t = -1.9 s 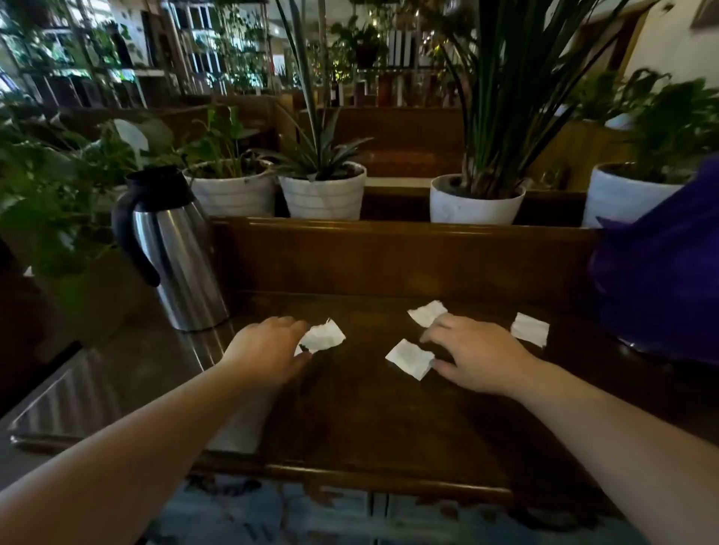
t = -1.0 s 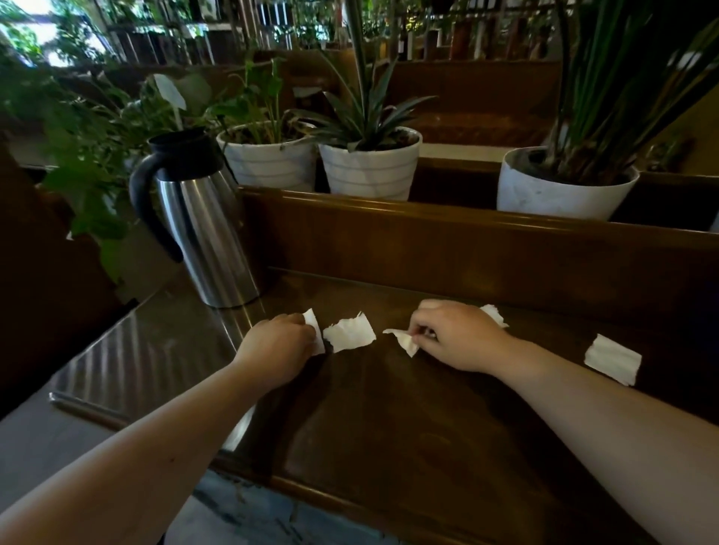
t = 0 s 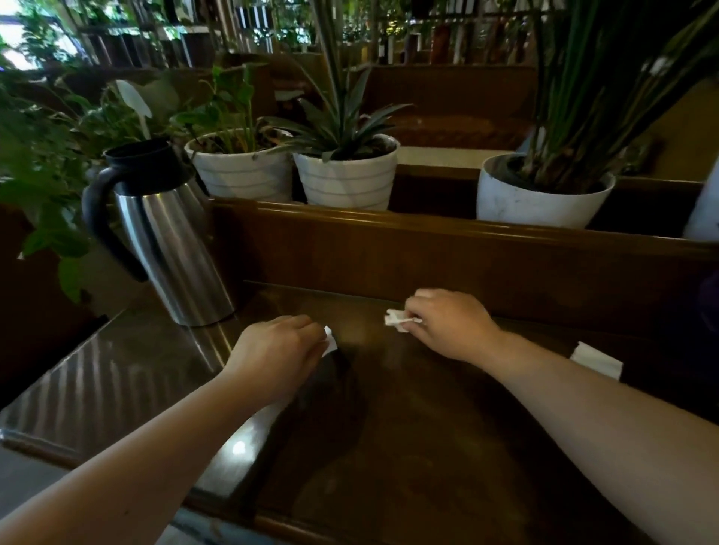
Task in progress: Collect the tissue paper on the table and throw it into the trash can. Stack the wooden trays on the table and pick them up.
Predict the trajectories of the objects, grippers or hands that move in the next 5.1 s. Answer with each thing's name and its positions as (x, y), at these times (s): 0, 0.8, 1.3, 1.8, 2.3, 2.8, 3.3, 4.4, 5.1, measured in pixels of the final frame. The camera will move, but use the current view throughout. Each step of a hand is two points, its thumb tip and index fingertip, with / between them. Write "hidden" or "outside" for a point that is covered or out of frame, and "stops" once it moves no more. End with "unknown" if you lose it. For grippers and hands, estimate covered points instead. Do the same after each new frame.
white tissue piece: (328, 342) (525, 325) (602, 386) (703, 467) outside outside outside hidden hidden
white tissue piece: (399, 320) (555, 325) (666, 359) outside outside outside outside hidden hidden
white tissue piece: (399, 320) (554, 325) (665, 359) outside outside outside outside hidden hidden
white tissue piece: (498, 329) (558, 325) (674, 358) outside outside outside outside hidden hidden
white tissue piece: (597, 362) (597, 362) (616, 376) (676, 457) outside outside outside hidden hidden
left hand: (325, 343)/(322, 340) (518, 321)/(513, 316) (633, 375)/(612, 354) (691, 461)/(666, 450) outside outside outside outside unknown
right hand: (399, 321)/(404, 322) (554, 326)/(557, 330) (663, 359)/(670, 368) outside outside outside outside outside unknown

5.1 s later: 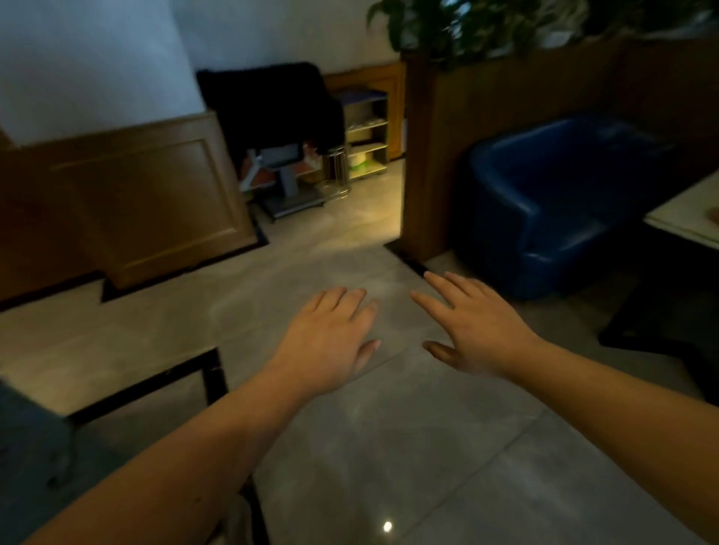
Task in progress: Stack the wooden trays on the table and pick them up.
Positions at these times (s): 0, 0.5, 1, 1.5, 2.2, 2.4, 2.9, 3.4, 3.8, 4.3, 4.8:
wooden tray with dark stripe: (713, 215) (713, 215) (713, 215) (713, 215) (713, 215) (713, 215) outside outside outside outside outside
left hand: (376, 344)/(372, 298) (676, 255)/(685, 212) outside outside outside outside outside outside outside outside outside
right hand: (420, 340)/(412, 282) outside outside outside outside outside outside outside outside outside outside

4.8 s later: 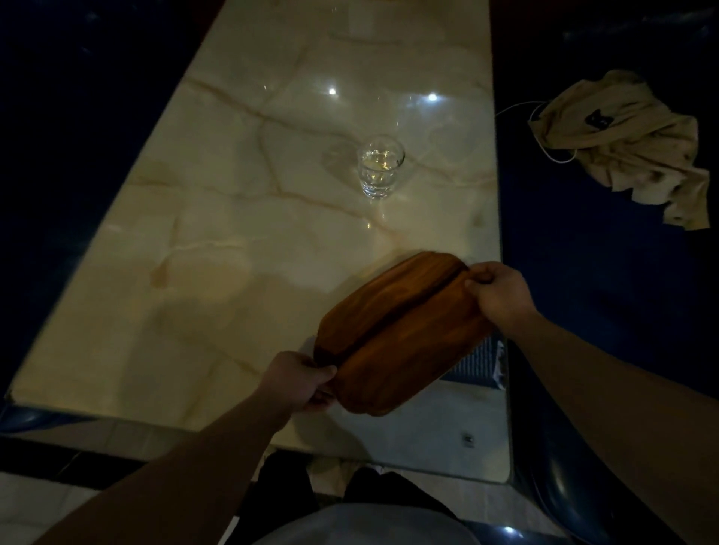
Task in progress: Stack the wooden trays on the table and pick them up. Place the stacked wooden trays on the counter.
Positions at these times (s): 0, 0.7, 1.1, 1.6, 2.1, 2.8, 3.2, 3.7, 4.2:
wooden tray with dark stripe: (402, 333) (398, 334) (352, 320) (54, 431) hidden hidden hidden hidden hidden
plain brown wooden tray: hidden hidden (353, 333) (50, 458) hidden hidden hidden hidden hidden
left hand: (337, 367)/(330, 381) (329, 360)/(327, 375) (256, 325)/(254, 336) outside unknown
right hand: (467, 277)/(466, 271) (454, 278)/(457, 280) (426, 276)/(419, 275) (151, 325)/(153, 323) unknown

